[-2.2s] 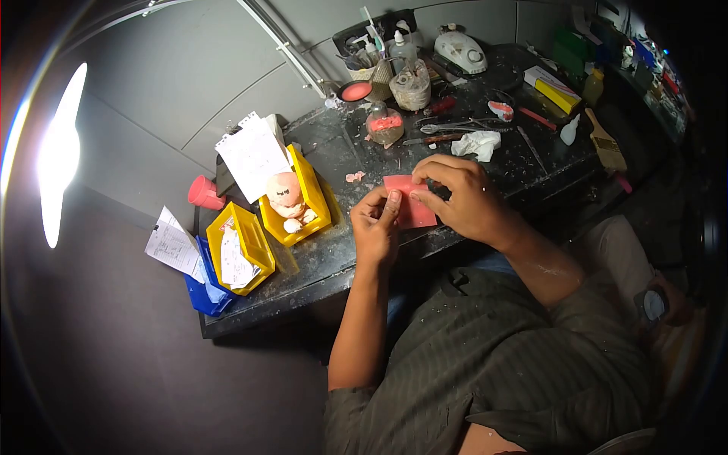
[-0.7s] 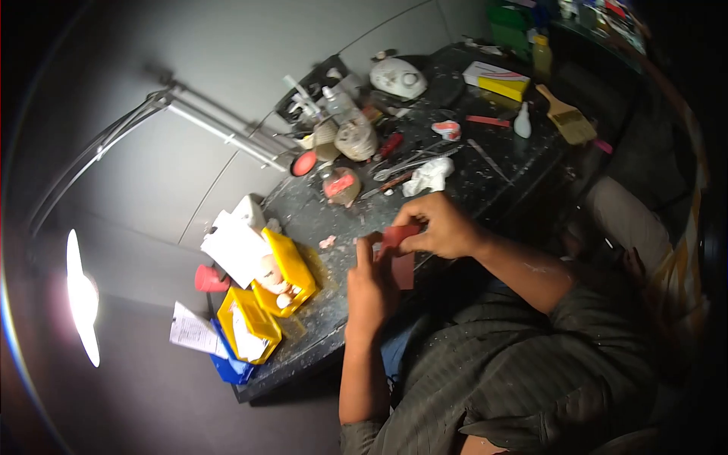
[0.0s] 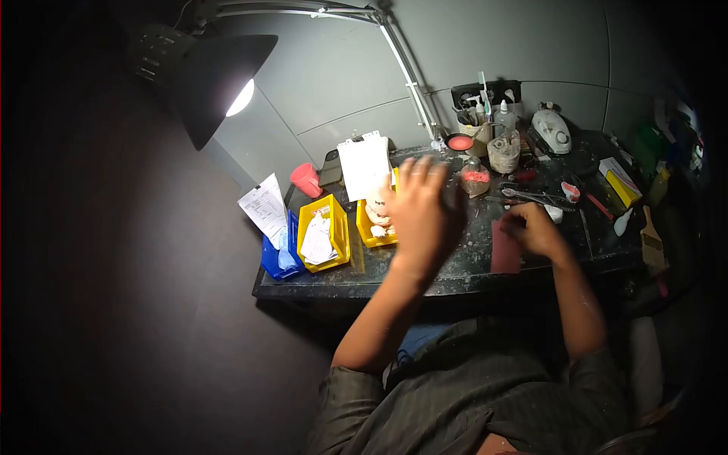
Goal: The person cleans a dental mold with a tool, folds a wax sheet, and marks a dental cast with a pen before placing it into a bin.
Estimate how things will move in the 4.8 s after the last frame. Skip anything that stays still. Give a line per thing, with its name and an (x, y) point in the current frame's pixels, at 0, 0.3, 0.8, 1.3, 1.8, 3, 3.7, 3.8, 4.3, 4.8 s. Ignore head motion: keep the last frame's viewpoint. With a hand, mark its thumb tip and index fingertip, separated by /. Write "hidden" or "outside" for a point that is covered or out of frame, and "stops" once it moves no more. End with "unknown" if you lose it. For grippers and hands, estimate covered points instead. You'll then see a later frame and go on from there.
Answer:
pink upper dental cast: (377, 207) (378, 205) (380, 202) (366, 206) (374, 255) (377, 257) (418, 256) stops
pink dental cast with marked base: (382, 214) (382, 214) (382, 214) (382, 214) (382, 214) (381, 180) (529, 197) (526, 201) (526, 214) (523, 222)
left hand: (456, 185)/(444, 165) (382, 217)/(387, 186) (375, 201)/(376, 186) (359, 199)/(349, 186) (373, 250)/(361, 241) (380, 256)/(365, 246) (421, 249)/(407, 237) stops
right hand: (502, 227)/(504, 224) (513, 230)/(517, 222) (524, 214)/(526, 207) (529, 210)/(529, 206) (437, 221)/(435, 204) (383, 182)/(380, 173) (523, 206)/(518, 196) (520, 211)/(516, 199) (528, 220)/(524, 203) (525, 227)/(518, 209)

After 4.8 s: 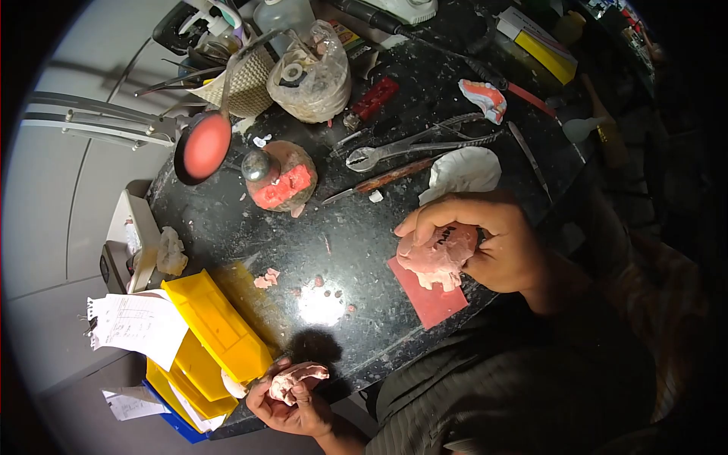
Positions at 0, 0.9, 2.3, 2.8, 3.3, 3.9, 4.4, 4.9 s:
pink upper dental cast: (298, 380) (314, 362) (313, 368) (313, 368) (313, 368) (313, 368) (331, 366) (363, 368)
pink dental cast with marked base: (438, 254) (437, 259) (449, 292) (418, 324) (387, 342) (395, 328) (409, 333) (421, 359)
pale pink dental cast: (209, 338) (209, 338) (222, 429) (302, 389) (307, 405) (290, 380) (284, 383) (284, 383)
left hand: (295, 384)/(262, 379) (316, 364)/(286, 352) (253, 419)/(195, 441) (302, 401)/(287, 403) (308, 415)/(289, 417) (286, 397)/(267, 397) (322, 378)/(306, 363) (366, 367)/(342, 371)
right hand: (440, 249)/(418, 236) (443, 256)/(425, 243) (438, 284)/(427, 270) (420, 312)/(399, 305) (397, 326)/(366, 324) (403, 318)/(379, 309) (415, 319)/(393, 313) (425, 340)/(399, 348)

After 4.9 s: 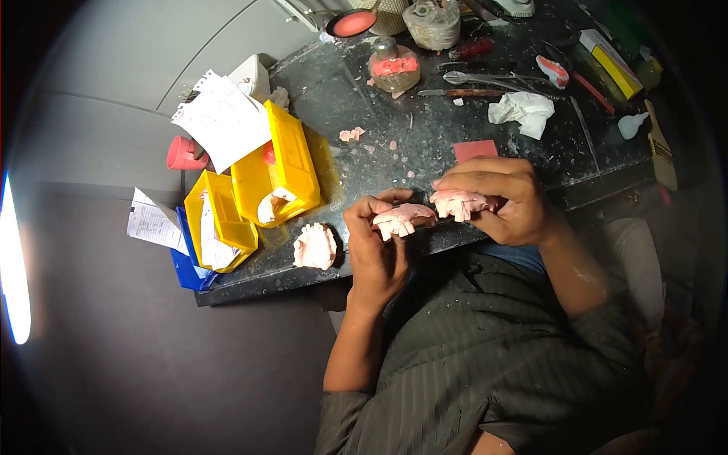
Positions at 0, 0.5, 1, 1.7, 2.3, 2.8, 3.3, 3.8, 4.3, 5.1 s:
pink upper dental cast: (403, 220) (404, 221) (405, 222) (406, 221) (402, 224) (382, 223) stops
pink dental cast with marked base: (462, 204) (465, 204) (463, 206) (461, 208) (461, 198) (470, 195) (474, 179) (467, 171) (466, 173) (461, 174)
left hand: (406, 218)/(386, 205) (408, 220)/(385, 208) (411, 221)/(387, 208) (409, 221)/(386, 208) (408, 224)/(382, 212) (383, 221)/(358, 211) (378, 217)/(353, 204) (382, 215)/(354, 202) (374, 214)/(359, 199) (364, 213)/(377, 194)
right hand: (468, 202)/(446, 183) (469, 205)/(445, 184) (469, 209)/(447, 189) (471, 205)/(449, 191) (467, 205)/(450, 183) (474, 204)/(447, 165) (482, 215)/(452, 138) (465, 210)/(452, 136) (463, 209)/(451, 137) (461, 203)/(450, 138)

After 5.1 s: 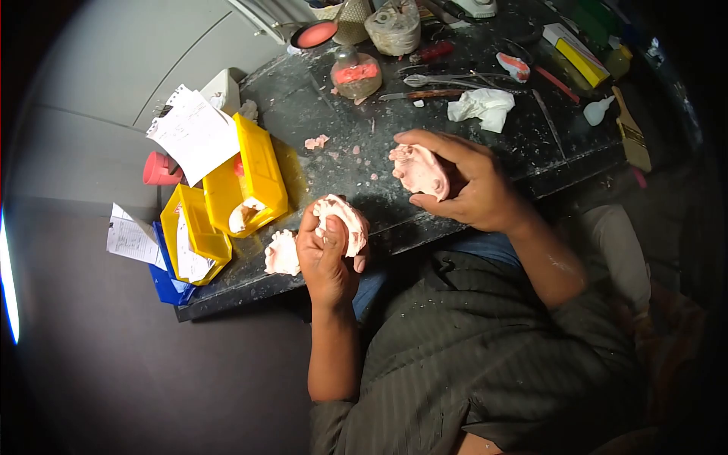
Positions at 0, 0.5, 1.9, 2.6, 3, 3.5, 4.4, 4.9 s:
pink dental cast with marked base: (420, 171) (419, 170) (427, 197) (481, 192) (480, 192) (479, 193) (476, 201) (464, 196)
right hand: (422, 199)/(405, 137) (420, 189)/(406, 138) (432, 196)/(421, 172) (477, 161)/(435, 169) (477, 163)/(435, 171) (478, 165)/(438, 174) (476, 175)/(439, 180) (463, 172)/(429, 171)

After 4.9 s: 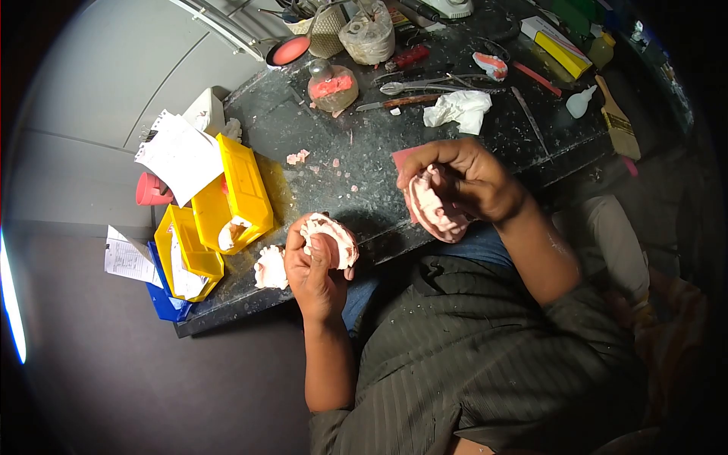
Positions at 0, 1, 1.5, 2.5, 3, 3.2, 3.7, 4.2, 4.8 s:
pink upper dental cast: (330, 241) (332, 239) (332, 239) (332, 237) (332, 238) (333, 238) (334, 234) (333, 221) (334, 211)
pink dental cast with marked base: (437, 204) (395, 178) (395, 185) (403, 199) (403, 203) (404, 203) (400, 179) stops
left hand: (314, 236)/(321, 217) (315, 236)/(321, 215) (315, 235)/(320, 216) (321, 236)/(319, 216) (320, 234)/(319, 216) (321, 235)/(319, 215) (326, 239)/(319, 213) (341, 242)/(310, 196) (347, 238)/(311, 190)
right hand: (433, 181)/(401, 181) (410, 192)/(408, 158) (407, 195)/(410, 167) (421, 196)/(420, 169) (415, 195)/(420, 175) (415, 193)/(420, 176) (414, 181)/(413, 159) (418, 174)/(392, 143) (425, 178)/(395, 138)

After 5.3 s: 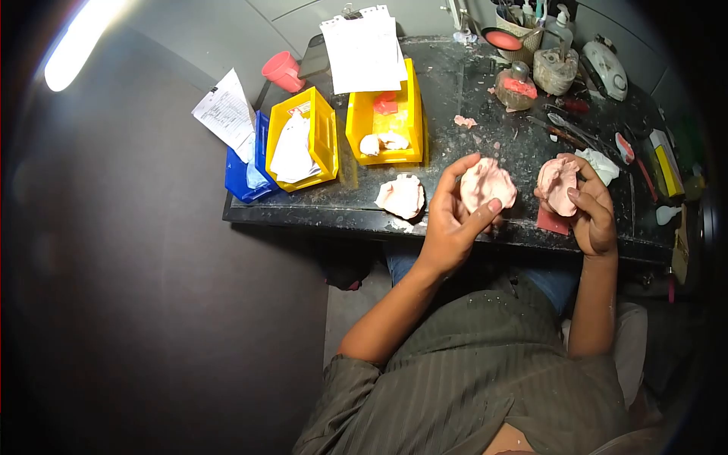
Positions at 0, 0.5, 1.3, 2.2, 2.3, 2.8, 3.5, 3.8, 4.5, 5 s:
pink upper dental cast: (487, 187) (384, 264) (390, 282) (394, 182) (394, 168) (394, 123) stops
pink dental cast with marked base: (559, 185) (559, 189) (561, 191) (559, 192) (560, 191) (561, 192) (559, 191) (558, 195) (551, 193) (500, 146)
pale pink dental cast: (400, 196) (400, 196) (401, 239) (398, 143) (397, 132) (395, 97) stops
horseshoe-shaped lower dental cast: (382, 142) (382, 142) (382, 142) (389, 142) (390, 142) (394, 142) (410, 170) (446, 194) (500, 213) (534, 236)
left hand: (493, 199)/(478, 161) (378, 205)/(395, 230) (399, 254)/(409, 242) (381, 95)/(370, 96) (391, 94)/(382, 94) (385, 152)/(379, 140) (368, 137)/(385, 156) (425, 157)/(433, 185) (505, 189)/(494, 177) (503, 147)/(506, 148)
right hand: (572, 193)/(558, 157) (574, 193)/(560, 159) (576, 194)/(560, 159) (573, 195)/(559, 162) (573, 194)/(560, 160) (574, 197)/(561, 161) (573, 194)/(560, 159) (568, 195)/(557, 166) (557, 193)/(545, 173) (567, 115)/(567, 111)

